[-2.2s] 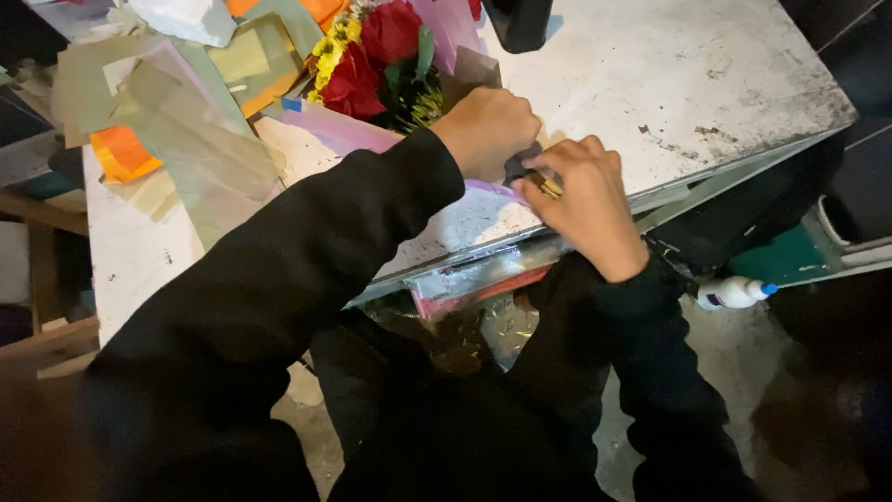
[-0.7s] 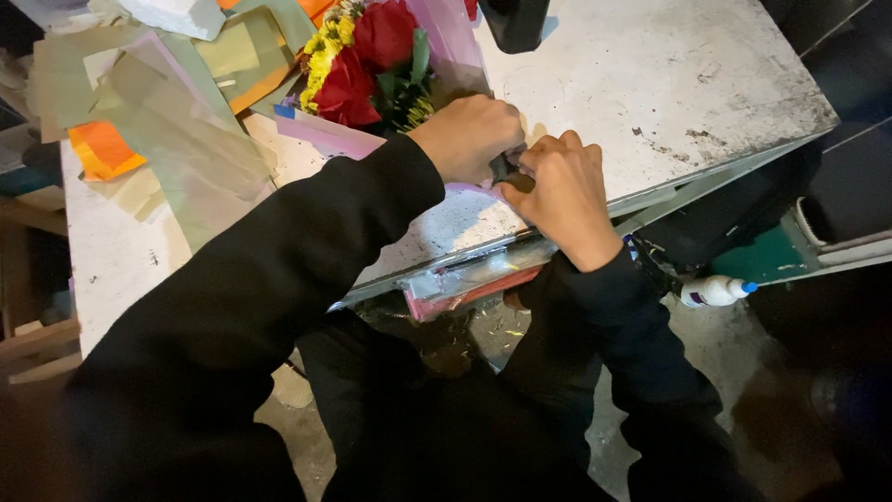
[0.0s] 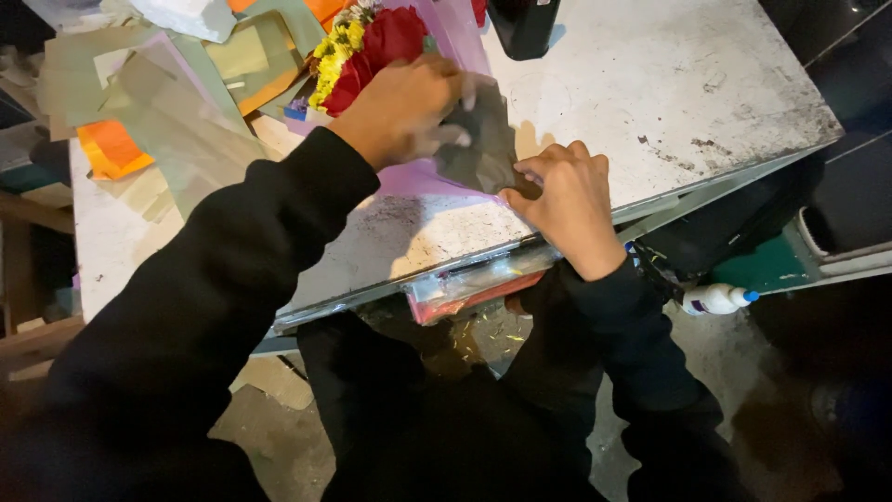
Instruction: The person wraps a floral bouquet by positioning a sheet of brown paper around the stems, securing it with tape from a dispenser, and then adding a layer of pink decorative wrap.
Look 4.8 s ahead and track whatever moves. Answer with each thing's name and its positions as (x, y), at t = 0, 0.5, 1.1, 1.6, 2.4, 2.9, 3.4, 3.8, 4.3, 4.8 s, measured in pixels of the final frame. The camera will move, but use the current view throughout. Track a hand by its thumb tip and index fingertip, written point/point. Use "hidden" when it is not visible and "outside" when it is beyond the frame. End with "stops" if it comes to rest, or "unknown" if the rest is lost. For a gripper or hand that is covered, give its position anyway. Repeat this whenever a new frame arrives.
flower bouquet in pink wrap: (387, 59) (390, 83) (393, 84) (400, 87) (393, 88) (375, 49) (380, 59) (382, 77) (385, 87) (388, 88)
left hand: (468, 142)/(462, 106) (505, 88)/(476, 94) (463, 89)/(489, 64) (489, 157)/(444, 160) (449, 172)/(421, 158) (483, 124)/(453, 101) (485, 99)/(455, 114) (481, 110)/(451, 136) (485, 93)/(449, 108) (486, 100)/(458, 115)

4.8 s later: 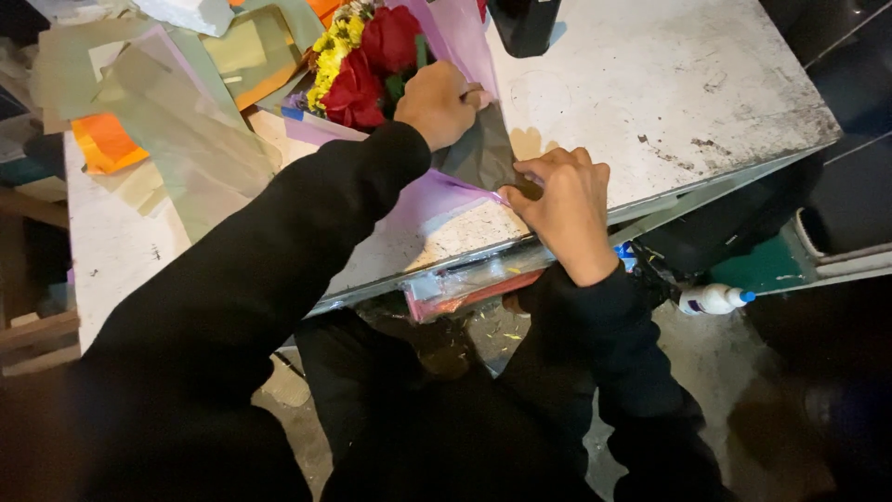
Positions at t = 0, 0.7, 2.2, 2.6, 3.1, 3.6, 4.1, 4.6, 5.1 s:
brown wrapping paper sheet: (482, 153) (479, 150) (477, 154) (479, 129) (473, 132) (483, 126) (485, 161) (497, 156) (451, 117)
flower bouquet in pink wrap: (390, 84) (389, 78) (383, 63) (403, 91) (403, 93) (402, 90) (400, 85) (395, 74) (403, 89)
left hand: (488, 97)/(460, 112) (490, 108)/(454, 135) (503, 96)/(515, 87) (462, 175)/(437, 182) (446, 191)/(427, 197) (464, 180)/(457, 172) (478, 190)/(510, 134) (503, 177)/(525, 113) (520, 164)/(516, 174)
right hand: (503, 192)/(518, 170) (504, 193)/(518, 171) (506, 194)/(520, 171) (513, 194)/(521, 175) (511, 197)/(520, 177) (510, 195)/(520, 175) (506, 195)/(519, 171) (508, 196)/(522, 171) (518, 200)/(542, 188)

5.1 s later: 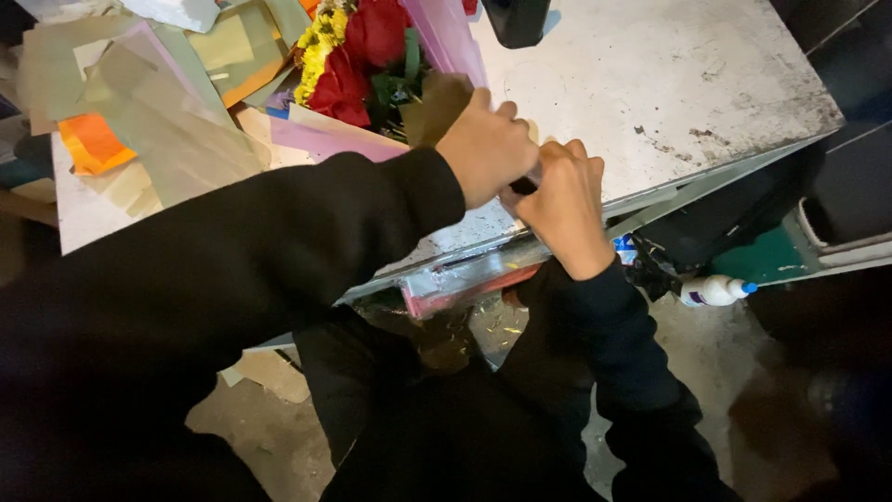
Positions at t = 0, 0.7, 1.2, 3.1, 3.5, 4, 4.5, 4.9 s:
left hand: (508, 156)/(504, 166) (495, 154)/(491, 165) (502, 160)/(490, 163) (495, 151)/(505, 153) (487, 152)/(498, 159) (485, 150)/(496, 159) (490, 157)/(500, 161) (494, 165)/(505, 156)
right hand: (508, 194)/(531, 181) (507, 193)/(531, 177) (508, 189)/(516, 169) unknown

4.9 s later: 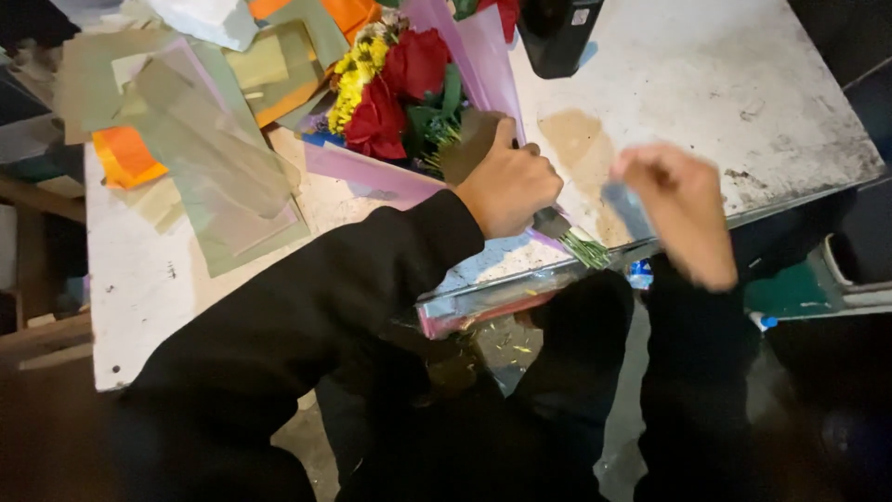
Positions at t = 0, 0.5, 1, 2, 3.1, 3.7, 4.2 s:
left hand: (524, 204)/(537, 197) (518, 201)/(526, 203) (512, 194)/(521, 204) stops
right hand: (603, 163)/(603, 164) (576, 240)/(579, 242) (567, 232)/(573, 244) (563, 230)/(573, 244) (587, 252)/(594, 239) (594, 232)/(592, 228) (589, 237)/(589, 233)

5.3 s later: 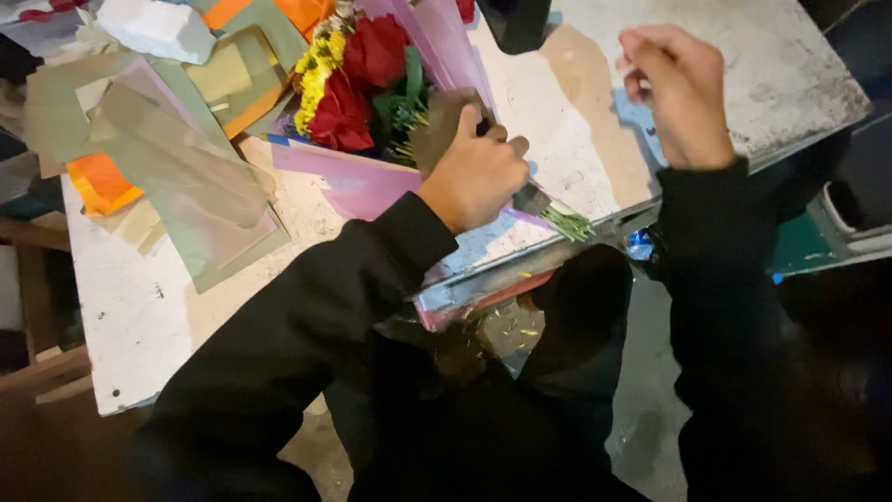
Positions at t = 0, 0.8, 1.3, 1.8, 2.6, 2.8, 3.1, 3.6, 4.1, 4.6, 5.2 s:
clear tape strip: hidden hidden hidden hidden (541, 208) (537, 206) (534, 202) (534, 203) (540, 199) (546, 199) (562, 206)

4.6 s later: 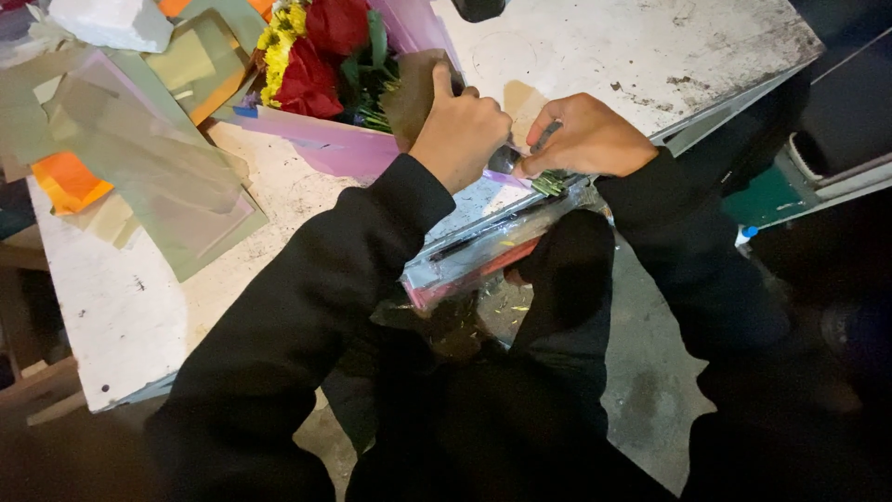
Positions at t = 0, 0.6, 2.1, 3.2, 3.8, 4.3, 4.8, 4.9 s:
clear tape strip: hidden hidden hidden hidden hidden outside (512, 179) (495, 182)
left hand: (471, 135)/(486, 143) (466, 129)/(483, 141) (453, 145)/(471, 154) (461, 126)/(479, 137) (458, 127)/(479, 139) (473, 118)/(482, 140) (469, 123)/(478, 139) (465, 122)/(474, 140)
right hand: (520, 176)/(533, 153) (536, 181)/(556, 156) outside outside outside outside/(482, 7) (524, 178)/(525, 177) (502, 191)/(503, 191)

